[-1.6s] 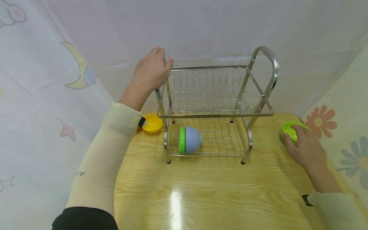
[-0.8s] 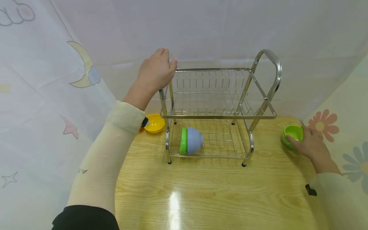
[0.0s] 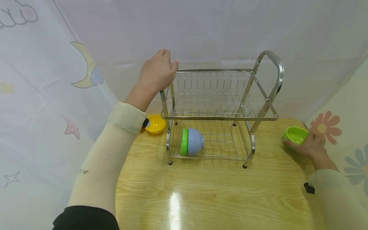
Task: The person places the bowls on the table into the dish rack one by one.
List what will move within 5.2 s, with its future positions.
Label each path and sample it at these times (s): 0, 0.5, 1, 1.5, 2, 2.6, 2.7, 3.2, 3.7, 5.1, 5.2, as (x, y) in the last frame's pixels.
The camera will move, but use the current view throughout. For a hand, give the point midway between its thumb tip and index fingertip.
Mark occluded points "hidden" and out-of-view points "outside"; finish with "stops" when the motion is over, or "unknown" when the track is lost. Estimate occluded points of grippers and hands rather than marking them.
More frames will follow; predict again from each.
lime-green plastic bowl: hidden (297, 136) (297, 136) (299, 134) (298, 130) (293, 133) (292, 133) (286, 138) (277, 143) (240, 151) (238, 151)

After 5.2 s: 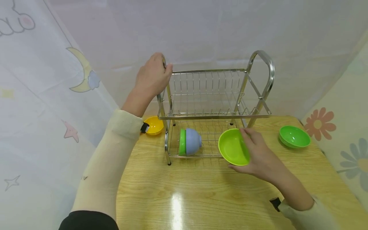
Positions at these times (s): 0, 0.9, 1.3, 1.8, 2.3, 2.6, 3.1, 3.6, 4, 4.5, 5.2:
lime-green plastic bowl: (235, 148) (221, 149) (216, 151) (208, 155) (205, 158) (204, 160) (206, 161) (205, 160) (205, 153) (210, 152) (216, 153)
left hand: (170, 59) (174, 93) (198, 137) (207, 156) (207, 160) (207, 161) (209, 161) (206, 161) (206, 156) (211, 155) (216, 156)
right hand: (239, 147) (225, 151) (220, 154) (214, 156) (210, 159) (209, 161) (209, 162) (211, 160) (221, 138) (221, 138) (225, 141)

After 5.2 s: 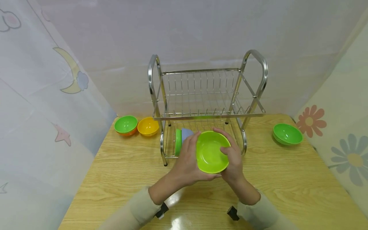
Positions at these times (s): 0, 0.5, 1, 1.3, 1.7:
lime-green plastic bowl: (213, 152) (214, 151) (214, 144) (210, 142) (206, 141)
left hand: (213, 155) (212, 150) (191, 133) (177, 102) (169, 78)
right hand: (222, 139) (223, 139) (220, 134) (214, 132) (210, 130)

